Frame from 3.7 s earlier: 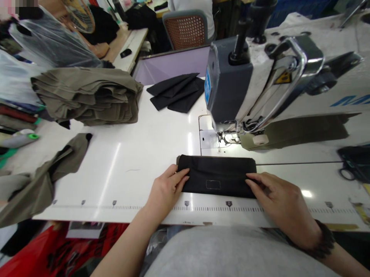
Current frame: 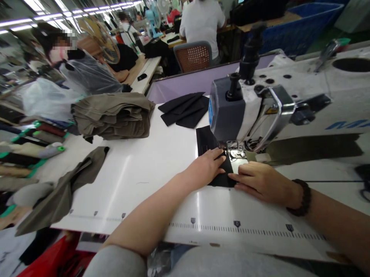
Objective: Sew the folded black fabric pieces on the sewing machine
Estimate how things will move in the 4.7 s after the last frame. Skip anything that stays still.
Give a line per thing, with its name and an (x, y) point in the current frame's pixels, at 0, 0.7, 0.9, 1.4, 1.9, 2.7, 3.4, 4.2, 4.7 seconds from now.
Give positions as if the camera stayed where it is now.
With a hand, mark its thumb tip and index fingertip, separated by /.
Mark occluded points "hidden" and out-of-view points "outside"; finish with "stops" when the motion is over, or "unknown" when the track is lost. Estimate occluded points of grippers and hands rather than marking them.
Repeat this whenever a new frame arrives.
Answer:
folded black fabric piece: (213, 156) (213, 152) (213, 151) (213, 151) (213, 149) (209, 136) (207, 134) (199, 170) (198, 162)
left hand: (224, 171)/(225, 158) (225, 166)/(225, 154) (226, 165)/(224, 153) (226, 165)/(225, 153) (227, 174)/(225, 172) (224, 158)/(223, 158) (222, 154)/(223, 154) (224, 187)/(228, 180) (222, 178)/(226, 172)
right hand: (236, 185)/(229, 177) (236, 176)/(230, 169) (236, 175)/(230, 168) (236, 175)/(230, 168) (237, 182)/(233, 178) (233, 171)/(228, 162) (233, 171)/(228, 162) (237, 188)/(235, 185) (234, 183)/(232, 176)

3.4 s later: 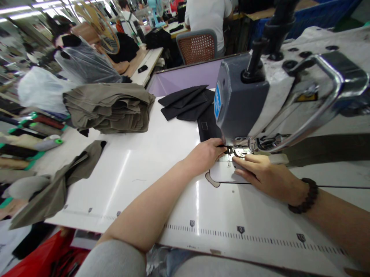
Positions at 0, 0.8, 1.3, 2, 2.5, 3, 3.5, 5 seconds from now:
folded black fabric piece: (210, 129) (200, 169) (199, 160) (195, 144) (194, 144) (195, 143) (193, 175) (219, 154)
left hand: (226, 152)/(227, 152) (228, 189)/(232, 181) (225, 179)/(231, 172) (224, 155)/(225, 153) (223, 154)/(225, 153) (223, 154)/(226, 152) (209, 198)/(219, 187) (229, 170)/(227, 150)
right hand: (238, 171)/(232, 161) (243, 191)/(240, 187) (240, 184)/(236, 176) (238, 173)/(233, 161) (238, 172)/(233, 161) (237, 173)/(232, 161) (251, 166)/(248, 164) (245, 180)/(237, 172)

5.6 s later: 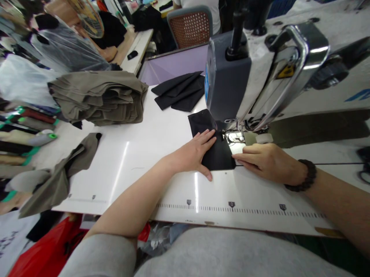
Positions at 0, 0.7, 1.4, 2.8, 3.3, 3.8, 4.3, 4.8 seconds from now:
left hand: (214, 181)/(218, 139) (208, 162)/(212, 153) (194, 168)/(215, 149) (208, 176)/(216, 157) (221, 173)/(221, 153) (222, 176)/(221, 154) (220, 175)/(222, 154) (219, 171)/(222, 154)
right hand: (240, 160)/(234, 160) (240, 185)/(234, 178) (228, 179)/(225, 163) (223, 177)/(229, 160) (228, 180)/(229, 164) (236, 183)/(236, 181) unknown

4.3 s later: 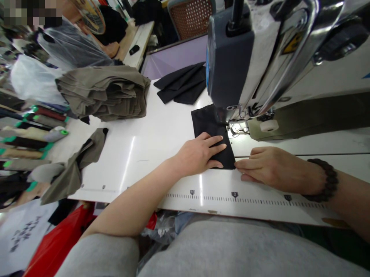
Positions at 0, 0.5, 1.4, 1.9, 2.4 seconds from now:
folded black fabric piece: (212, 137) (212, 137) (213, 127) stops
left hand: (223, 166)/(225, 146) (222, 162)/(225, 146) (223, 148)/(225, 132) stops

